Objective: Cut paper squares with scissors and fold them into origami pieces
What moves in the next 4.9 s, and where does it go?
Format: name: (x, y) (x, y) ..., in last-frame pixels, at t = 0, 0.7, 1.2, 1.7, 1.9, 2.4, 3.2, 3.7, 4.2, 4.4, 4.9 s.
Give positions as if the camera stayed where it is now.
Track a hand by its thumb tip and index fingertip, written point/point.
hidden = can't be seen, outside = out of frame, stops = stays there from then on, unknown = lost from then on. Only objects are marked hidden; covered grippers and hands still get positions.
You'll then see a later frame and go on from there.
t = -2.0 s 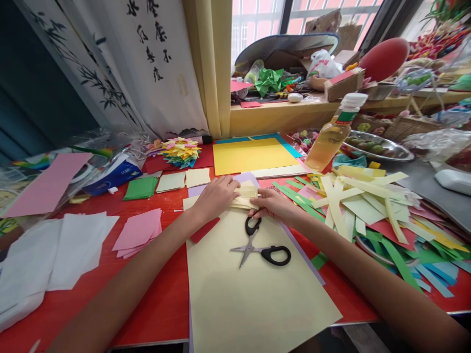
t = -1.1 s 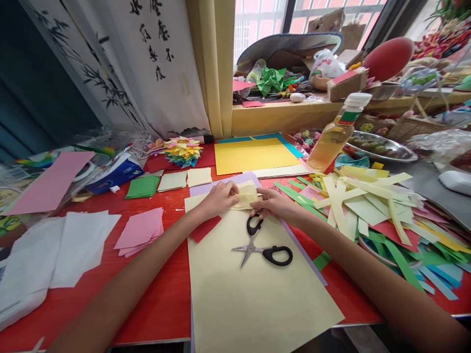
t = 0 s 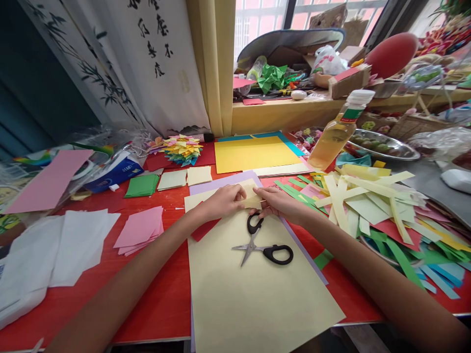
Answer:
left hand: (245, 204)/(245, 201) (241, 202)/(241, 199) (240, 194)/(246, 191) (245, 200)/(248, 196) (242, 199)/(247, 194) (243, 192)/(235, 170) (240, 196)/(235, 170) (241, 199)/(239, 172) (239, 197)/(242, 182) (241, 195)/(242, 181) (249, 194)/(242, 185)
right hand: (252, 190)/(252, 197) (248, 195)/(251, 200) (250, 199)/(251, 199) (249, 197)/(252, 200) (249, 199)/(251, 200) (253, 190)/(249, 186) (253, 197)/(252, 177) (252, 199)/(251, 178) (254, 197)/(250, 182) (254, 197)/(251, 184) (257, 196)/(249, 188)

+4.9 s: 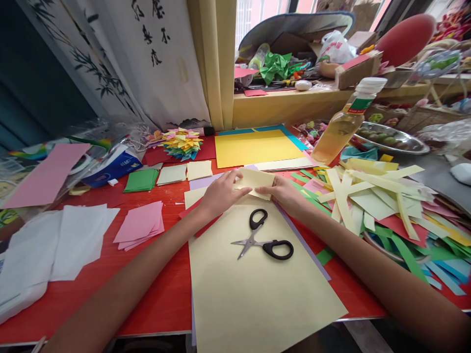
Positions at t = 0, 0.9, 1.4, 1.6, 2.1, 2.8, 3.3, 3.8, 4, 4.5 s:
left hand: (251, 189)/(243, 180) (246, 194)/(246, 191) (248, 198)/(247, 196) (247, 198)/(247, 195) (244, 192)/(241, 189) (245, 191)/(243, 185) (241, 191)/(240, 181) (241, 187)/(238, 169) (247, 200)/(244, 187) (248, 198)/(247, 195)
right hand: (259, 191)/(251, 183) (258, 193)/(256, 188) (257, 196)/(255, 188) (256, 196)/(255, 188) (259, 180)/(256, 187) (255, 195)/(250, 189) stops

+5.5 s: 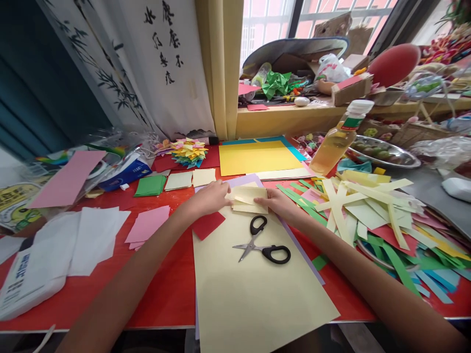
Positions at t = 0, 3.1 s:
black-handled scissors: (255, 246) (274, 229)
right hand: (256, 201)/(253, 200) (273, 235)/(278, 223)

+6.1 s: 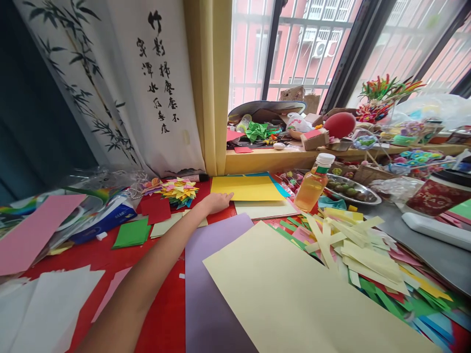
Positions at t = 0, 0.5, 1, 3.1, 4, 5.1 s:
large pale yellow paper sheet: hidden hidden (272, 207) (264, 213) stops
large teal paper sheet: (279, 186) (271, 181) (263, 176) (271, 196) stops

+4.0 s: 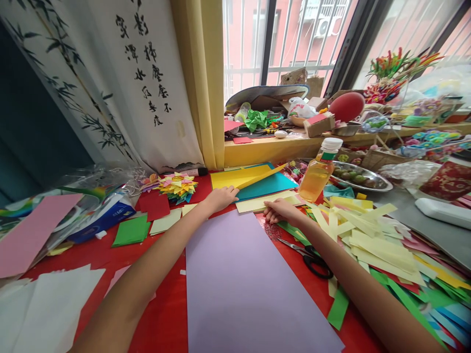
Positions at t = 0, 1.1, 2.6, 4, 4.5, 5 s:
large lavender paper sheet: (247, 278) (247, 278) (247, 278) (247, 159) (249, 177) (251, 191)
large teal paper sheet: (269, 185) (269, 186) (287, 181) stops
left hand: (237, 199)/(237, 193) (235, 200)/(236, 192) (223, 210)/(224, 210) (200, 156)/(201, 153) unknown

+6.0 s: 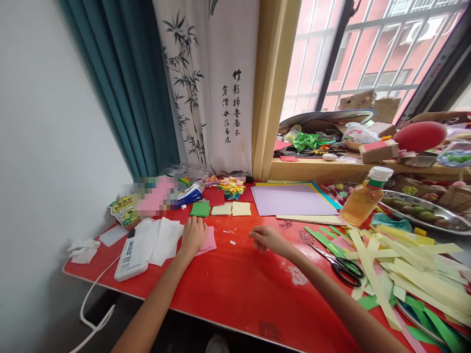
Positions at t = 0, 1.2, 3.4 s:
stack of small pink paper squares: (205, 239) (218, 248) (256, 219)
left hand: (205, 224)/(202, 225) (218, 218)/(214, 231) (250, 224)/(245, 205)
right hand: (252, 234)/(251, 241) (235, 241)/(233, 236) (262, 221)/(265, 210)

